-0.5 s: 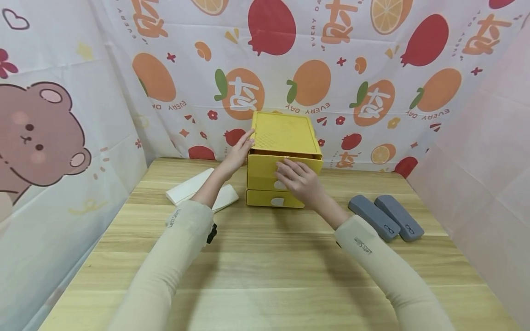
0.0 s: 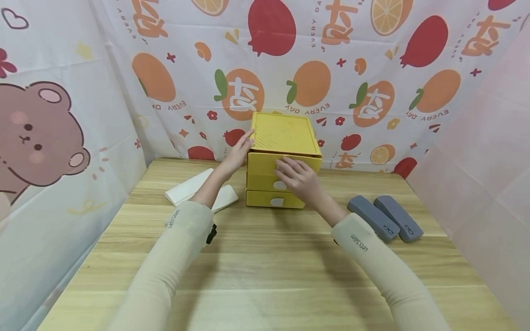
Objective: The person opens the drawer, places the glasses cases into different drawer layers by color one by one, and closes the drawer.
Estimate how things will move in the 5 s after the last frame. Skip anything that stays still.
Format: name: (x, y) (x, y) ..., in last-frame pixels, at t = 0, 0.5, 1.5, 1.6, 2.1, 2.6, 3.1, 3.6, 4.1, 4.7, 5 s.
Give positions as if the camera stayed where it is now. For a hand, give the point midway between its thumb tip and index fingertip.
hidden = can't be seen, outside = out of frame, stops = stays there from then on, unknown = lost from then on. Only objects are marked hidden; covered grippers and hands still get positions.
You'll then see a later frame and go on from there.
yellow drawer with white handle: (278, 184) (278, 184) (278, 184) (278, 184) (280, 182) (280, 182) (280, 185) (280, 189) (281, 193) (281, 197) (282, 199)
right hand: (264, 170) (263, 167) (261, 189) (262, 189) (261, 189) (261, 186) (261, 188) (260, 194) (261, 203) (262, 212) (262, 217)

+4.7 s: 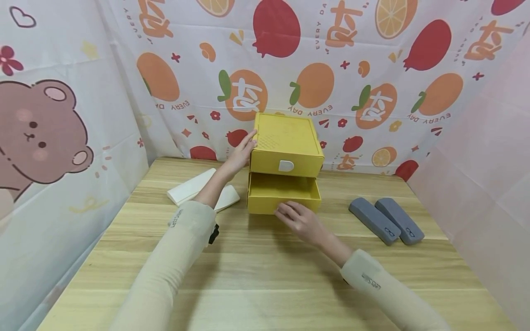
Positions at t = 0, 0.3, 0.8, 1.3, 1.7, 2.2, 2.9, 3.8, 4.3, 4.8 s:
yellow drawer with white handle: (284, 198) (284, 200) (283, 204) (284, 208) (284, 210) stops
right hand: (265, 212) (265, 217) (265, 228) (265, 235) (265, 237) (265, 241) (264, 242) (334, 186) (350, 206) (351, 211)

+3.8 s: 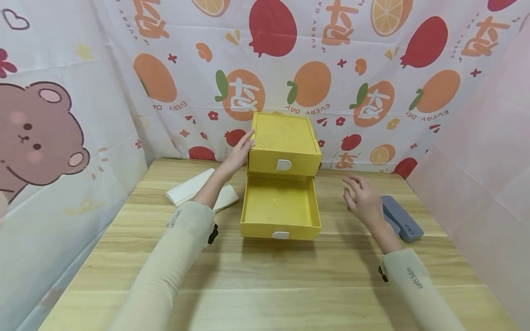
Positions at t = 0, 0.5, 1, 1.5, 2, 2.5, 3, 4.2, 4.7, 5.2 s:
gray glasses case: (383, 223) (371, 217) (371, 217) (371, 219) (365, 219) (360, 209) (352, 200) (302, 197) (289, 196) (283, 200)
right hand: (332, 185) (348, 205) (350, 209) (351, 211) (347, 210) (341, 201) (334, 192) (281, 197) (266, 198) (260, 204)

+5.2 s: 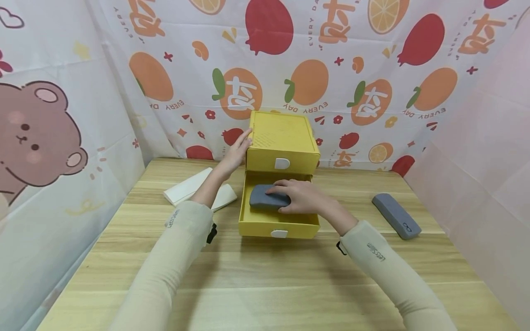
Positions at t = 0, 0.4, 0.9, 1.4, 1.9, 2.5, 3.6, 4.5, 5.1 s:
gray glasses case: (281, 199) (278, 200) (278, 201) (278, 201) (277, 194) (276, 189) stops
right hand: (258, 203) (256, 204) (257, 205) (262, 207) (261, 199) (261, 193) (333, 174) (376, 210) (380, 212)

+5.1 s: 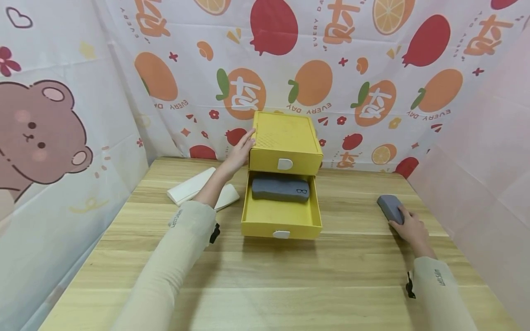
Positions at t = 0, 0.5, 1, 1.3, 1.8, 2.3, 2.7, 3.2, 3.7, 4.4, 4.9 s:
gray glasses case: (397, 215) (397, 215) (386, 208) (376, 198) (361, 188) (350, 190) (334, 194) (308, 199) (287, 202) (277, 207) (276, 209)
right hand: (383, 214) (382, 212) (372, 206) (363, 199) (350, 190) (340, 195) (324, 202) (299, 207) (278, 209) (266, 213) (264, 216)

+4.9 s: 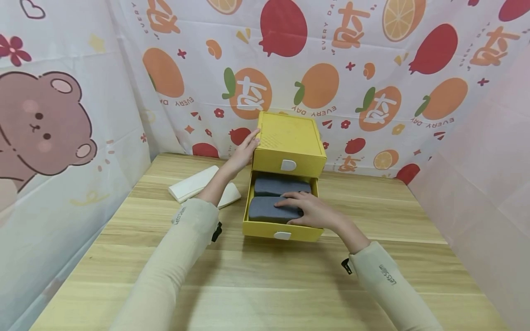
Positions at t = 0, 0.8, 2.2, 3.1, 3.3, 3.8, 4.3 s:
yellow drawer with white handle: (283, 224) (283, 224) (283, 224) (288, 225) (288, 225) (288, 217) (288, 208)
right hand: (267, 216) (268, 218) (262, 248) (263, 241) (263, 241) (264, 232) (265, 222)

